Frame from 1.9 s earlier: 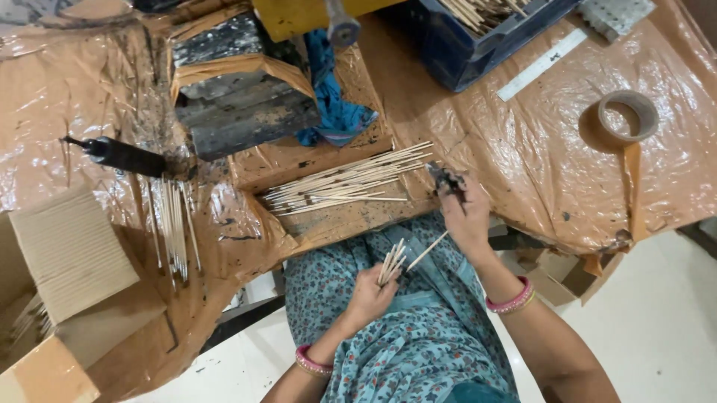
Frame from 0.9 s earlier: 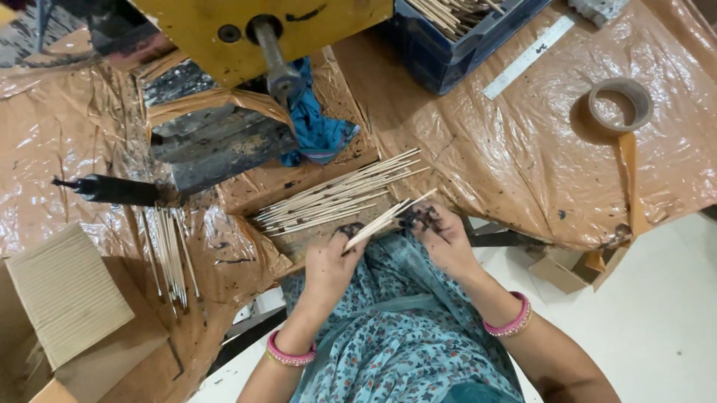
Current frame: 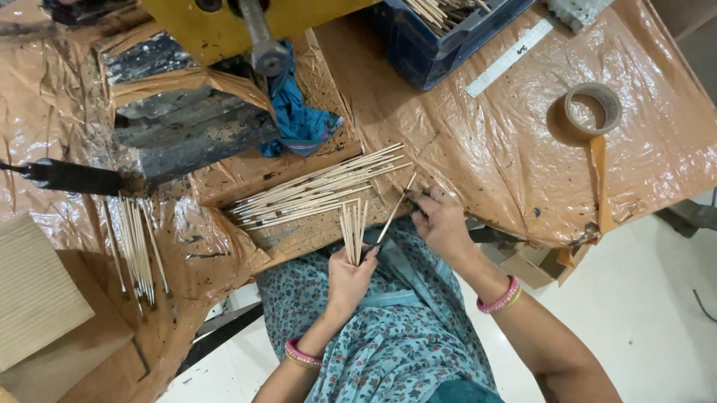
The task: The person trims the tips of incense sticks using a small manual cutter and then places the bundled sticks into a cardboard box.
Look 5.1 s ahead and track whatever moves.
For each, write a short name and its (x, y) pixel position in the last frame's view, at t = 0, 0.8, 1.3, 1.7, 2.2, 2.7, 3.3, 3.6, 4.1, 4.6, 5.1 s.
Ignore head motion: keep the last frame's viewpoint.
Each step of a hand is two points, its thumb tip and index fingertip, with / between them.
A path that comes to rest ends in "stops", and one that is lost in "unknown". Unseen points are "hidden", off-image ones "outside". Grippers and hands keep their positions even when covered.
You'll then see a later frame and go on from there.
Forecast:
small metal cutter blade: (411, 197) (401, 217) (392, 220) (405, 205) (394, 226) (399, 196) (399, 212) (395, 156) (394, 180) (404, 194) (409, 198)
small bundle of incense sticks: (354, 233) (361, 231) (350, 227) (360, 228) (368, 233) (361, 229) (358, 228) (383, 236) (291, 202) (300, 220) (362, 217)
left hand: (374, 251)/(372, 254) (375, 250)/(371, 251) (374, 251)/(375, 253) (375, 253)/(375, 256) (374, 253)/(367, 258) (372, 254)/(372, 253) (370, 254)/(371, 255) (382, 264)/(379, 265) (280, 225)/(271, 223) (285, 237)/(268, 230) (379, 242)/(380, 244)
right hand: (418, 210)/(411, 191) (411, 223)/(400, 205) (399, 239)/(387, 221) (409, 225)/(397, 207) (407, 233)/(398, 217) (406, 219)/(396, 201) (409, 223)/(402, 208) (409, 166)/(409, 171) (405, 188)/(402, 179) (412, 201)/(409, 194) (423, 213)/(414, 193)

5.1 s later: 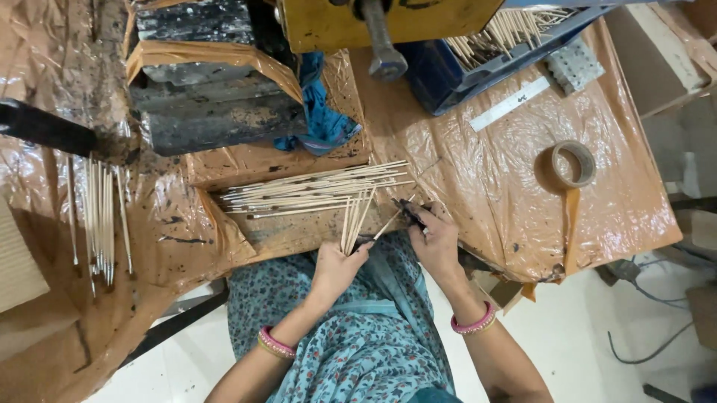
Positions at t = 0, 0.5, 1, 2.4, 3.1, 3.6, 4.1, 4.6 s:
small metal cutter blade: (407, 209) (398, 220) (395, 223) (377, 243) (393, 221) (432, 180) stops
small bundle of incense sticks: (354, 222) (351, 224) (363, 220) (357, 219) (358, 222) (278, 231) (294, 241) (311, 249)
left hand: (367, 248)/(367, 251) (365, 251)/(368, 259) (367, 248)/(368, 250) (366, 241)/(367, 252) (364, 250)/(363, 256) (303, 247)/(304, 239) (316, 259)/(321, 268) (323, 276)/(331, 274)
right hand: (415, 227)/(411, 206) (403, 230)/(396, 215) (397, 238)/(392, 218) (387, 257)/(377, 239) (401, 234)/(396, 216) (475, 128)/(525, 71) (489, 85)/(573, 11) (368, 234)/(360, 219)

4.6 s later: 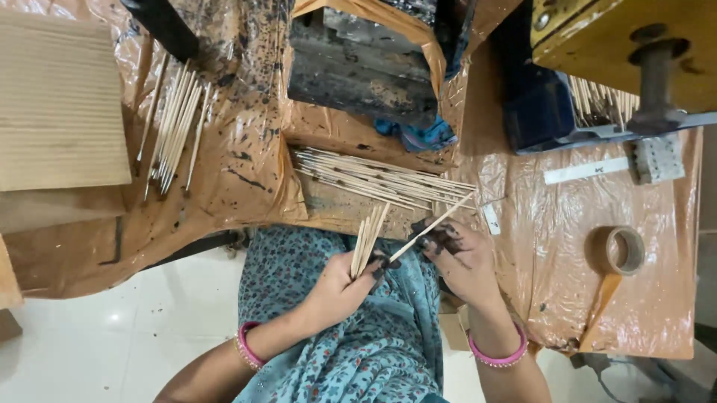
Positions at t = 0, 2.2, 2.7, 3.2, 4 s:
small bundle of incense sticks: (366, 242) (198, 124) hidden hidden hidden
brown tape roll: (621, 250) (612, 180) (590, 179) (492, 217) (294, 26)
left hand: (371, 272)/(378, 273) (205, 168)/(192, 168) unknown
right hand: (426, 247)/(421, 230) (561, 183)/(693, 150) (543, 175)/(669, 136) (540, 214)/(554, 181) (534, 92)/(541, 86)

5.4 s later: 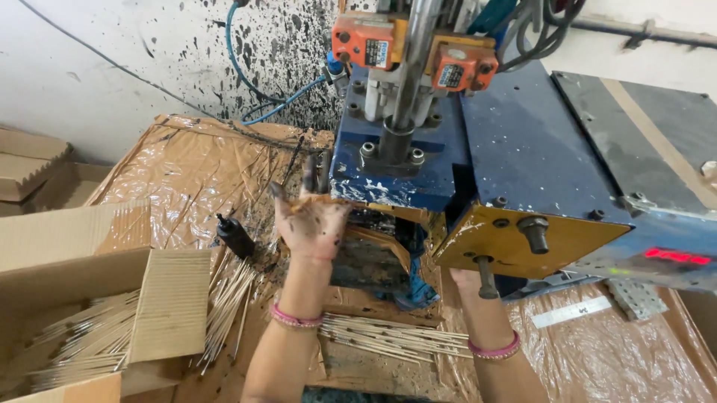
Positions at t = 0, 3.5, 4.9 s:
large open cardboard box: (90, 313) (179, 306) (147, 353)
large bunch of incense sticks: (90, 334) (90, 334) (183, 369)
left hand: (269, 184)/(311, 165) (155, 276)/(136, 256) (12, 399)/outside
right hand: (479, 217)/(474, 212) (419, 314)/(403, 282) (202, 355)/(179, 311)

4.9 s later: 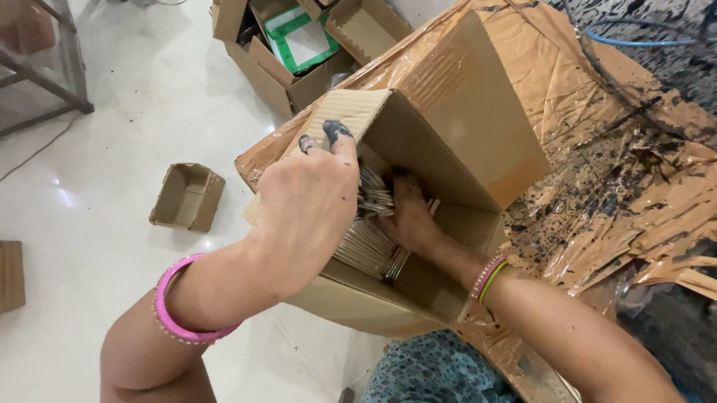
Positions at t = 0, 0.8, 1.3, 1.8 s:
large open cardboard box: (398, 213) (408, 216) (419, 222) (427, 212)
large bunch of incense sticks: (372, 229) (369, 263) (382, 277) (387, 263)
left hand: (325, 171)/(328, 127) (359, 170)/(366, 124) (387, 159)/(392, 126) (427, 130)/(424, 122)
right hand: (377, 225)/(389, 180) (369, 287)/(348, 235) (373, 287)/(356, 243) (376, 264)/(360, 224)

